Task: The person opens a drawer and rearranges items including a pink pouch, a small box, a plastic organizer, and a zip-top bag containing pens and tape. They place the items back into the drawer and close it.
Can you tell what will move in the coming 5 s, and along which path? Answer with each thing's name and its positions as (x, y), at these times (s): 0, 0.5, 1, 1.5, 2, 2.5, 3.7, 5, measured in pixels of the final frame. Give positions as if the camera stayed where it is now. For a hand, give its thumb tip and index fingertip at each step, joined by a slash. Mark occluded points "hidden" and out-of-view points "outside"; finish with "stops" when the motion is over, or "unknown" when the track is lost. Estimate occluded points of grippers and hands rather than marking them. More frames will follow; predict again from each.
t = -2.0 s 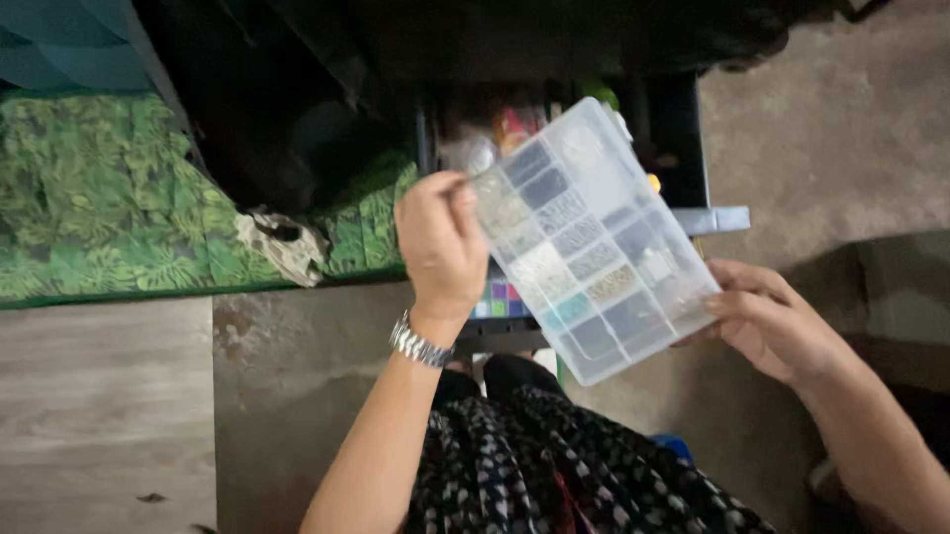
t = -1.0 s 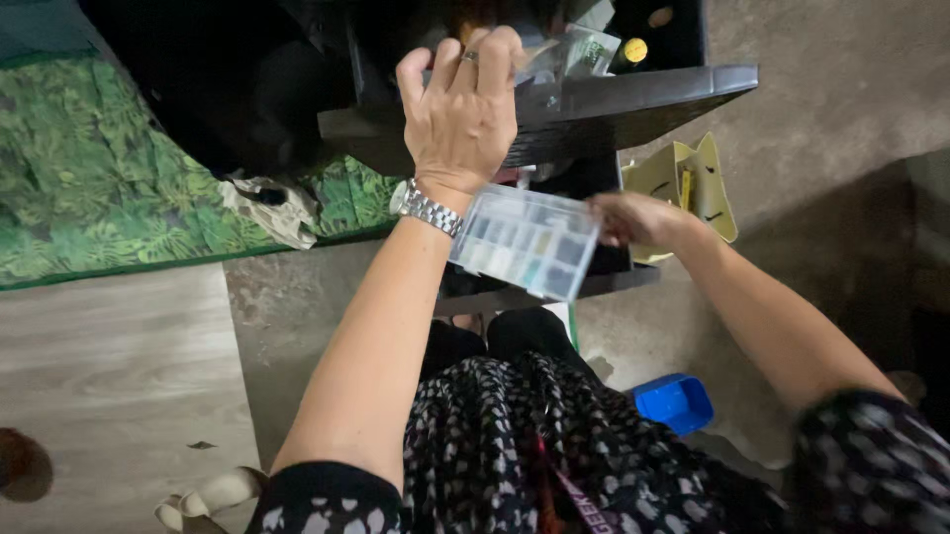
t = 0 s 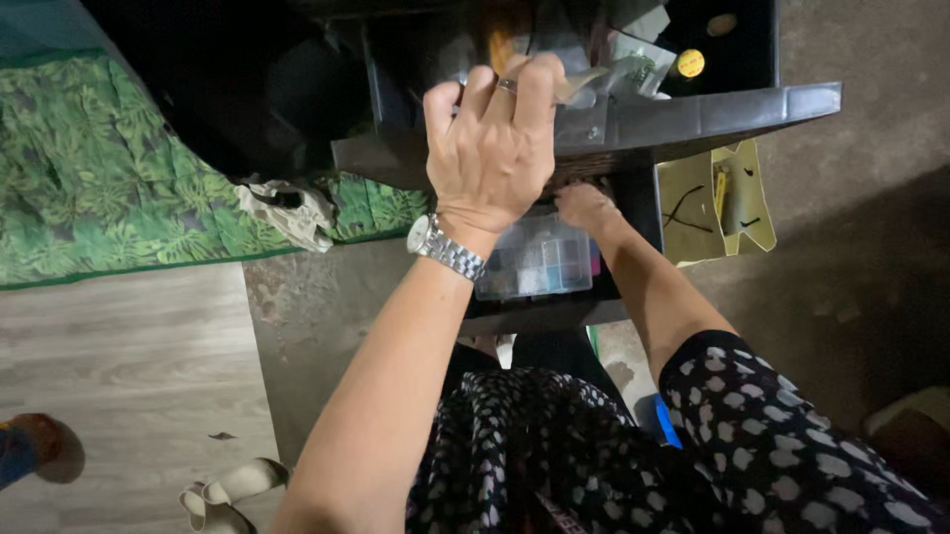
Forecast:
black plastic drawer with assorted clutter: (579, 77) (579, 77) (582, 86) (578, 131) (588, 139) stops
small flat clear packet with white label: (579, 89) (550, 83) (454, 76) (430, 152) (421, 158) (374, 130) (433, 125) (427, 106)
small clear bag of whitish items: (400, 126) (400, 126) (400, 126) (400, 126) (458, 147) (466, 111) (510, 263) (461, 313)
clear zip-top bag with black and red header: (537, 42) (537, 42) (537, 42) (537, 42) (537, 42) (537, 42) (537, 42) (531, 118)
thin black headband: (471, 180) (471, 180) (471, 180) (471, 180) (471, 180) (471, 180) (471, 180) (498, 123)
bunch of pens and yellow pencils: (500, 42) (500, 42) (500, 42) (500, 42) (500, 42) (500, 42) (500, 42) (516, 102)
left hand: (540, 88)/(549, 64) (517, 89)/(514, 73) (421, 93)/(419, 92) (438, 194)/(436, 187) (398, 176)/(399, 173) (352, 156)/(359, 153) (410, 138)/(400, 136) (408, 139)/(397, 123)
right hand: (557, 198)/(561, 197) (552, 225)/(543, 205) (571, 92)/(598, 95) (580, 185)/(601, 189) (462, 105)/(484, 84) (544, 79)/(561, 44) (529, 235)/(534, 225) (582, 96)/(594, 40)

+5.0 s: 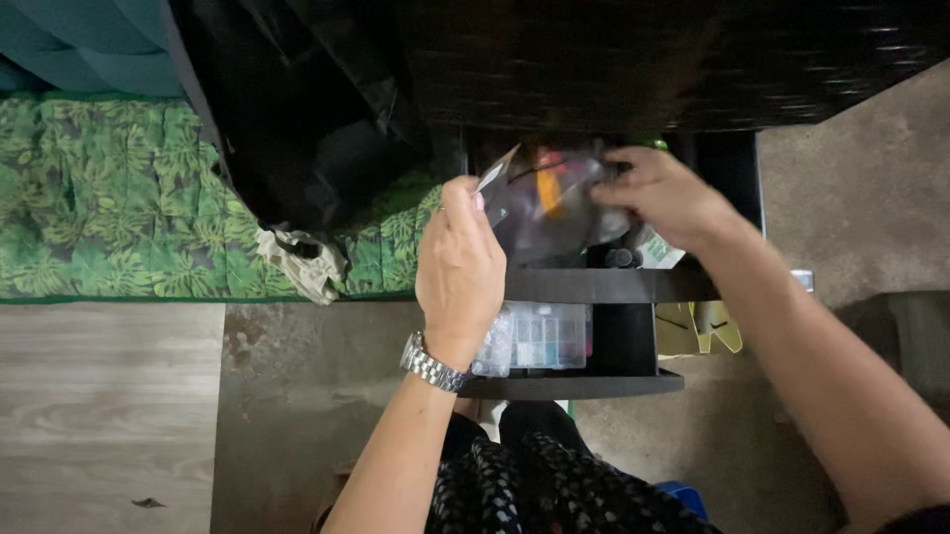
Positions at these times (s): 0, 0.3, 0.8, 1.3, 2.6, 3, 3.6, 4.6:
small flat clear packet with white label: (497, 178) (487, 180) (496, 167) (529, 199) (468, 169) (461, 170) (459, 171) (438, 177)
clear zip-top bag with black and red header: (555, 205) (574, 200) (631, 245) (608, 244) (587, 229) (588, 239) (600, 235) (628, 260)
thin black headband: (542, 200) (576, 223) (645, 267) (616, 258) (540, 236) (538, 238) (539, 243) (518, 271)
bunch of pens and yellow pencils: (549, 190) (581, 182) (618, 209) (602, 212) (612, 232) (606, 226) (593, 214) (452, 147)
roll of beige masking tape: hidden hidden (583, 193) (571, 213) (570, 223) (556, 235) (562, 237) (591, 244)
left hand: (478, 200)/(470, 187) (475, 204)/(452, 148) (504, 210)/(503, 182) (549, 214)/(533, 220) (472, 203)/(480, 173) (461, 192)/(471, 167) (458, 191)/(468, 171) (438, 207)/(443, 169)
right hand: (599, 193)/(606, 157) (649, 183)/(633, 160) (740, 223)/(709, 203) (663, 246)/(658, 216) (555, 134)/(555, 108) (534, 155)/(540, 157) (527, 166)/(546, 174) (596, 179)/(547, 140)

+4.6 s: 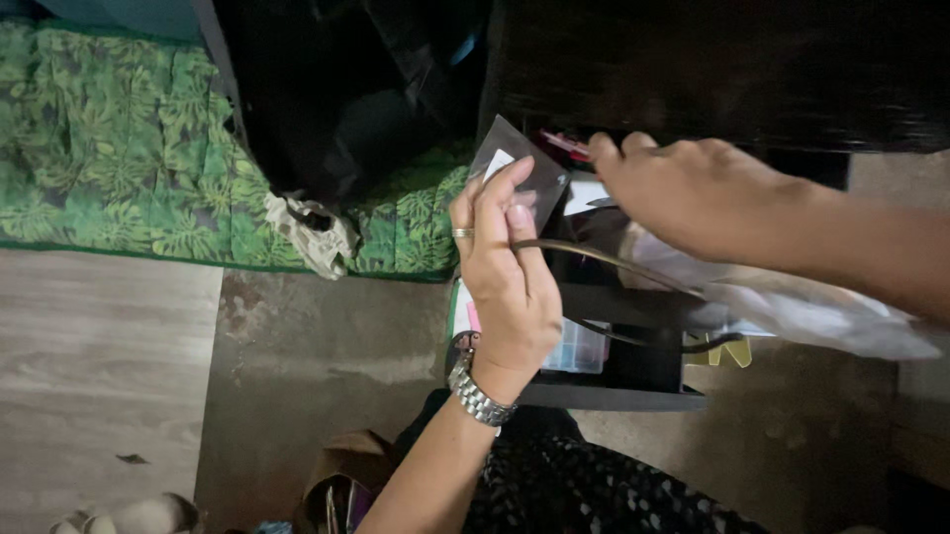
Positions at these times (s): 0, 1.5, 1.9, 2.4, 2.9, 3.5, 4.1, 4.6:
small flat clear packet with white label: (520, 172) (696, 128) (673, 86) (707, 42) hidden hidden (752, 257) (574, 315)
clear zip-top bag with black and red header: (772, 304) (724, 225) (716, 213) (799, 150) (844, 157) (729, 209) (853, 260) (685, 382)
thin black headband: (623, 294) (724, 212) (705, 200) (762, 132) (784, 101) (726, 153) (845, 280) (572, 310)
bunch of pens and yellow pencils: (579, 148) (882, 105) (825, 64) outside outside (949, 145) outside (762, 321)
roll of beige masking tape: (653, 260) (699, 220) (698, 229) (790, 185) (822, 211) (718, 225) (760, 306) (696, 395)
left hand: (516, 206)/(525, 164) (662, 162)/(677, 136) (640, 124)/(648, 111) (715, 0)/outside outside (674, 68)/(729, 63) (717, 206)/(776, 201) (529, 303)/(567, 291)
right hand: (671, 191)/(621, 143) (803, 154)/(919, 88) (745, 175)/(769, 107) outside outside (895, 86)/(930, 74) outside (715, 322)/(736, 309)

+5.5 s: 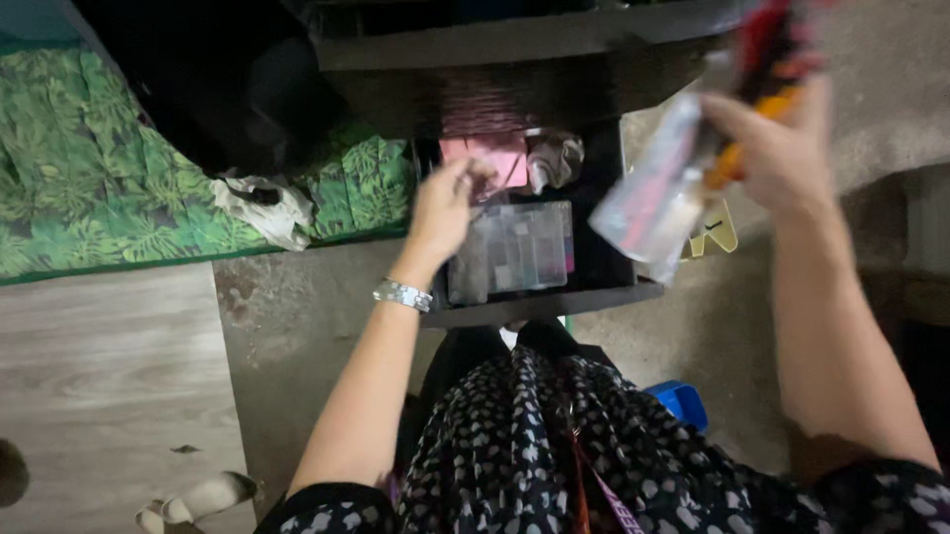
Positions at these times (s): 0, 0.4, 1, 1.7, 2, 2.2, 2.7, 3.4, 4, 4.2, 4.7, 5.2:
clear zip-top bag with black and red header: (661, 193) (775, 293) (755, 276) (531, 238) (513, 244) (516, 237) (512, 266) (495, 325) (459, 305) (446, 298) (469, 282) (517, 288)
thin black headband: (490, 171) (522, 245) (542, 253) hidden hidden hidden hidden (558, 258) (558, 258) (558, 258) (558, 258) hidden
bunch of pens and yellow pencils: (760, 96) (903, 232) (877, 225) (600, 159) (566, 171) (579, 133) (680, 100) (485, 303) (644, 185) (615, 190) (690, 169) (594, 155)
roll of beige masking tape: hidden hidden hidden (533, 250) (514, 255) (525, 249) (521, 283) (490, 337) (596, 196) (602, 219) (600, 239) (600, 239)
left hand: (471, 181)/(488, 169) (503, 236)/(515, 232) (508, 245)/(516, 238) (503, 187)/(519, 176) (464, 179)/(511, 173) (488, 194)/(507, 172) (477, 231)/(491, 213) (457, 279)/(487, 284) (432, 281)/(435, 279) (426, 280)/(427, 269) (447, 278)/(443, 238) (489, 255)/(501, 218)
right hand: (718, 106)/(770, 60) (856, 210)/(863, 196) (818, 220)/(859, 206) (562, 157)/(572, 155) (535, 187)/(554, 152) (547, 130)/(546, 124) (636, 54)/(639, 78) (516, 341)/(525, 310) (618, 192)/(645, 195) (606, 212)/(629, 207) (662, 156)/(671, 162) (535, 147)/(545, 151)

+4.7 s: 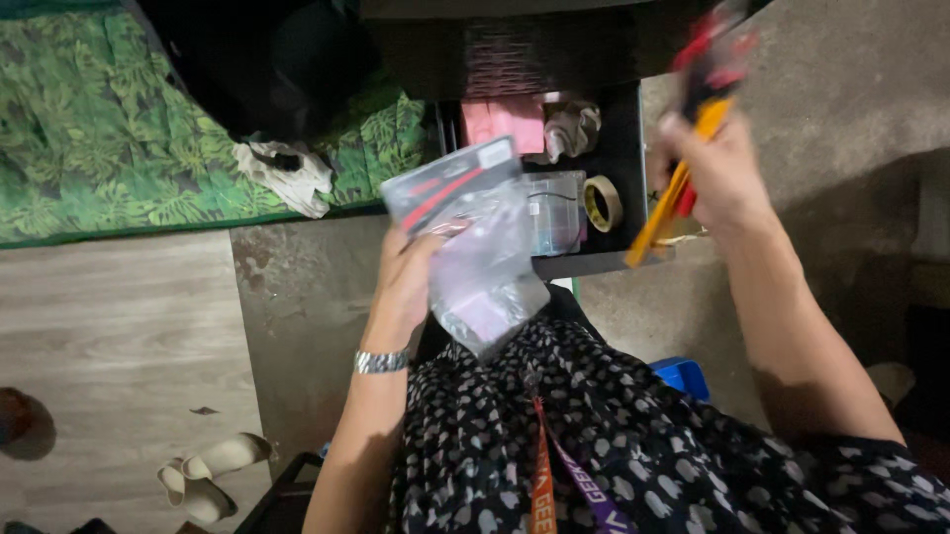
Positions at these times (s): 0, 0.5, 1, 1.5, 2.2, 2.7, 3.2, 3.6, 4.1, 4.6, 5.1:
clear zip-top bag with black and red header: (469, 245) (516, 252) (516, 232) (538, 259) (523, 263) (527, 259) (538, 268) (538, 264) (539, 270) stops
bunch of pens and yellow pencils: (693, 133) (593, 112) (497, 167) (500, 183) (493, 212) (502, 224) (515, 225) (517, 229) (526, 237) (522, 238) (535, 239)
left hand: (447, 240)/(446, 202) (490, 218)/(503, 182) (481, 197)/(498, 181) (478, 182)/(500, 174) (489, 190)/(489, 179) (482, 196)/(488, 187) (493, 213)/(502, 203) (496, 221)/(506, 205) (502, 224)/(517, 200) (513, 218)/(525, 202) (520, 215)/(530, 204)
right hand: (665, 120)/(674, 127) (534, 103)/(544, 109) (495, 207)/(510, 181) (490, 182)/(504, 149) (484, 217)/(480, 174) (520, 207)/(505, 177) (505, 150)/(505, 139) (544, 224)/(546, 223) (534, 212)/(560, 191) (512, 190)/(489, 142) (526, 179)/(510, 128)

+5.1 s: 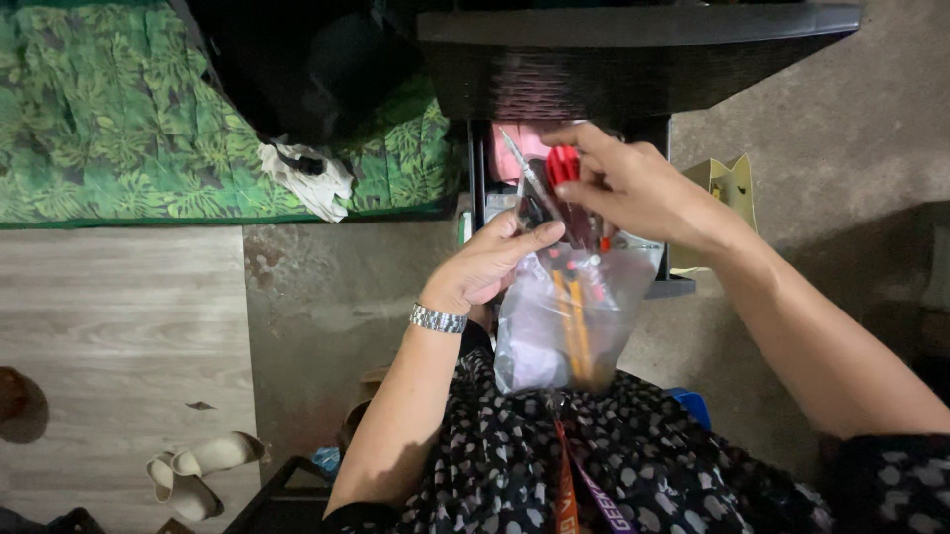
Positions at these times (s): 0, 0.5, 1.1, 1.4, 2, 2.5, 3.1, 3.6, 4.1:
clear zip-top bag with black and red header: (572, 289) (573, 289) (580, 296) (570, 280) (567, 275) (575, 175) (569, 159) (562, 133) (554, 156)
bunch of pens and yellow pencils: (570, 252) (568, 269) (577, 289) (573, 295) (576, 313) (580, 218) (584, 226) (557, 189) (552, 204)
left hand: (556, 228)/(565, 218) (550, 228)/(564, 214) (542, 202)/(572, 218) (513, 201)/(554, 210) (527, 225)/(541, 223) (549, 215)/(553, 173) (565, 198)/(556, 143) (556, 211)/(553, 199) (569, 226)/(562, 205)
right hand: (569, 194)/(557, 143) (585, 216)/(576, 199) (516, 178)/(496, 112) (582, 198)/(579, 185) (578, 260)/(568, 236) (607, 199)/(612, 187) (606, 237)/(608, 194) (594, 238)/(601, 185) (583, 244)/(580, 232)

